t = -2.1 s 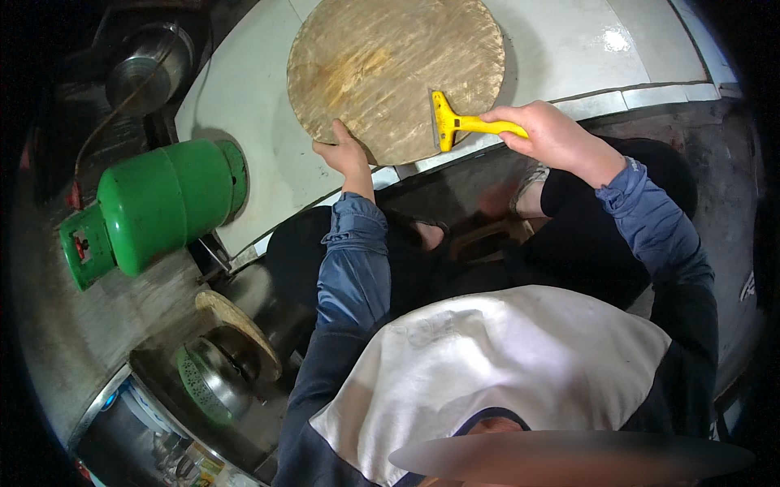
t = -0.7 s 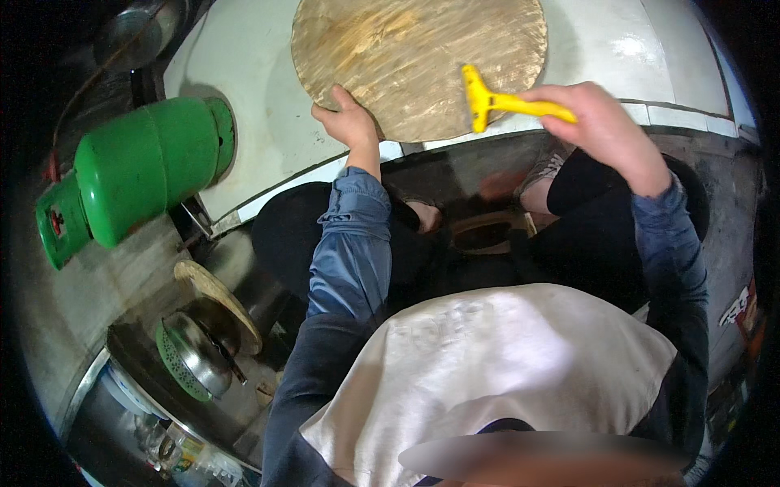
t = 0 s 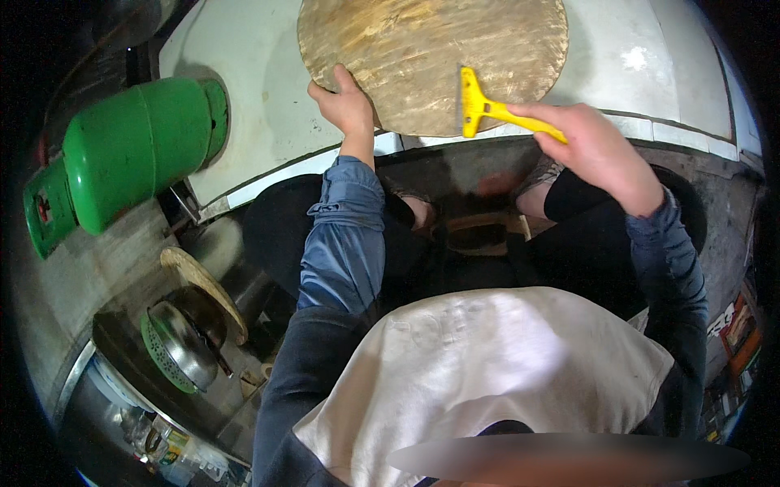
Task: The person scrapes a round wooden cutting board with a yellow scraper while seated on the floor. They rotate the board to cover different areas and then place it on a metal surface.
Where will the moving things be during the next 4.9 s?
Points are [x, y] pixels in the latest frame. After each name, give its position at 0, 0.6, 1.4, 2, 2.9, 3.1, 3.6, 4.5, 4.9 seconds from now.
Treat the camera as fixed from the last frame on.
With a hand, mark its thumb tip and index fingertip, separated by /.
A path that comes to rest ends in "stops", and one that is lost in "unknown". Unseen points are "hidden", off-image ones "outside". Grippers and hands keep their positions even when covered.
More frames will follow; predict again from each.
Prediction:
yellow scraper: [500, 112] [506, 113] [503, 115] [477, 117] [489, 117] [491, 119] [489, 112] [480, 108] [478, 100]
right hand: [544, 139]/[520, 110] [538, 142]/[517, 114] [541, 143]/[516, 114] [523, 141]/[499, 114] [523, 144]/[502, 112] [529, 142]/[509, 113] [521, 139]/[498, 105] [515, 133]/[492, 102] [523, 123]/[499, 91]

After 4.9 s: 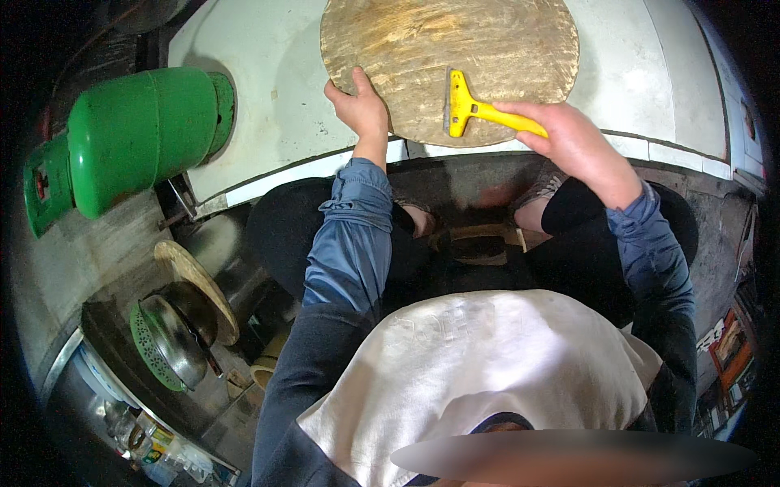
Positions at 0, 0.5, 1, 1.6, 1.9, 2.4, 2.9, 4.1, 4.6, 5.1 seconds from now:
yellow scraper: [489, 113] [513, 118] [494, 121] [476, 120] [485, 119] [473, 122] [485, 120] [471, 121] [502, 116] [509, 109]
right hand: [529, 137]/[508, 106] [541, 140]/[517, 110] [526, 146]/[504, 114] [511, 145]/[490, 113] [522, 142]/[501, 112] [511, 146]/[489, 113] [513, 142]/[493, 112] [505, 145]/[484, 114] [536, 139]/[515, 105] [535, 133]/[519, 100]

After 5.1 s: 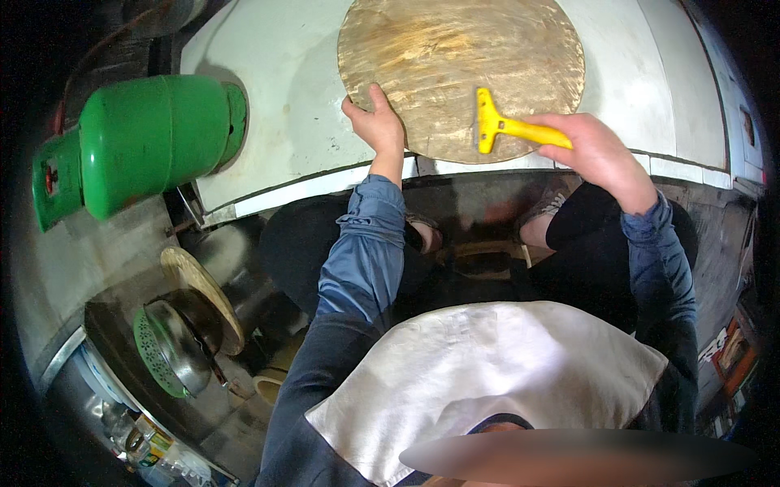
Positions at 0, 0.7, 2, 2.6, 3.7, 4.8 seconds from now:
yellow scraper: [517, 129] [506, 122] [510, 126] [512, 134] [517, 130] [485, 137]
right hand: [541, 152]/[526, 121] [535, 146]/[524, 114] [539, 148]/[524, 118] [543, 155]/[525, 124] [545, 154]/[527, 123] [519, 161]/[501, 131]

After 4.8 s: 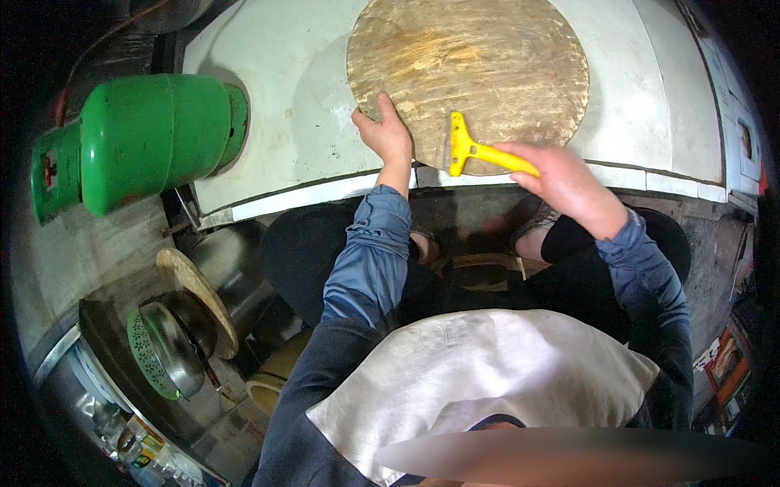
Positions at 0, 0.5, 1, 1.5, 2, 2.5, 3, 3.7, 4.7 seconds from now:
round wooden cutting board: [468, 80] [468, 81] [468, 81] [470, 83] [472, 78] [470, 75] [473, 72] [471, 70] [470, 65]
yellow scraper: [487, 153] [496, 150] [493, 148] [484, 150] [491, 139] [505, 125] [518, 130] [504, 130] [481, 133]
left hand: [382, 96]/[366, 102] [383, 95]/[367, 101] [384, 94]/[367, 101] [389, 92]/[372, 98] [388, 90]/[371, 96] [371, 99]/[369, 100] [370, 98]/[369, 100] [368, 99]/[371, 99] [460, 161]/[450, 154]
right hand: [520, 178]/[504, 148] [527, 172]/[512, 143] [523, 172]/[508, 142] [517, 174]/[505, 147] [526, 161]/[516, 134] [533, 155]/[517, 124] [534, 152]/[519, 120] [532, 159]/[516, 125] [501, 155]/[489, 131]

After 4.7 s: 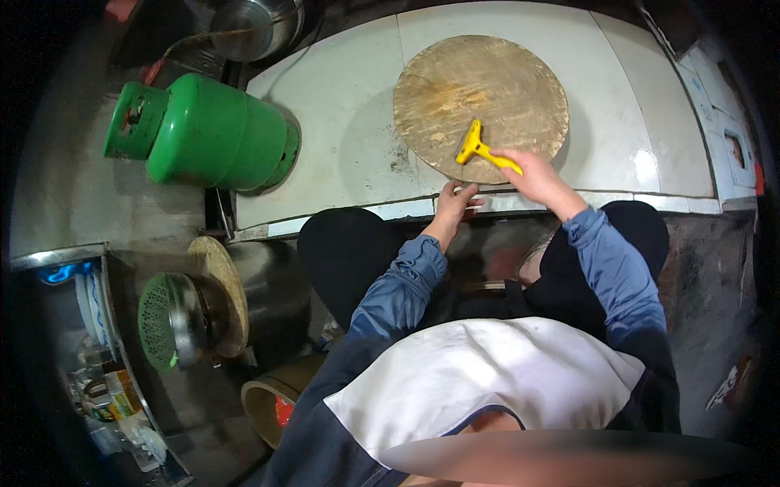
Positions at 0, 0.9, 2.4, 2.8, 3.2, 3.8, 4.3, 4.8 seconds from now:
yellow scraper: [486, 152] [449, 152] [438, 143] [461, 156] [438, 135] [459, 158] [449, 148] [428, 140]
left hand: [473, 186]/[466, 184] [492, 177]/[485, 179] [486, 174]/[478, 175] [481, 168]/[475, 171] [487, 172]/[479, 175] [492, 174]/[484, 175] [486, 170]/[478, 169] [498, 178]/[488, 177]
right hand: [502, 169]/[492, 151] [465, 164]/[458, 146] [451, 151]/[448, 139] [478, 169]/[473, 155] [451, 147]/[447, 133] [473, 172]/[469, 157] [463, 163]/[461, 149] [446, 152]/[441, 137]

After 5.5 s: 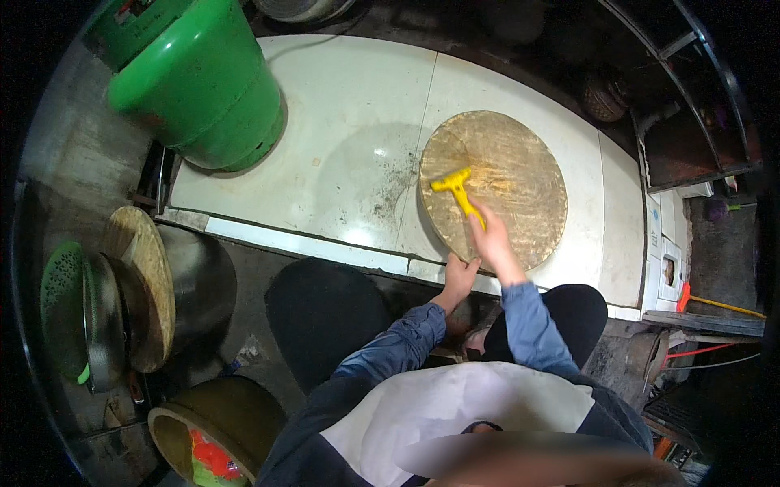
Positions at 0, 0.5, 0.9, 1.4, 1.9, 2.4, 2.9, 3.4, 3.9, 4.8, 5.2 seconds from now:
round wooden cutting board: [494, 192] [497, 190] [499, 192] [501, 191] [498, 197] [502, 206] [499, 213] [470, 199] [482, 204] [471, 201] [474, 198]
yellow scraper: [462, 197] [511, 179] [560, 252] [600, 231] [606, 224] [609, 248] [602, 239] [563, 249] [534, 268] [527, 243] [531, 229]
left hand: [478, 258]/[466, 254] [478, 256]/[466, 256] [473, 254]/[463, 260] [462, 225]/[465, 228] [452, 225]/[456, 218] [451, 227]/[449, 219] [455, 249]/[448, 236] [448, 269]/[451, 277] [474, 270]/[470, 268] [470, 207]/[469, 180] [475, 208]/[472, 182]
right hand: [470, 216]/[471, 201] [518, 189]/[517, 180] [562, 266]/[565, 259] [585, 245]/[580, 254] [590, 241]/[588, 248] [604, 242]/[597, 246] [597, 238]/[593, 239] [560, 256]/[564, 238] [534, 267]/[539, 250] [524, 241]/[527, 224] [529, 230]/[531, 217]

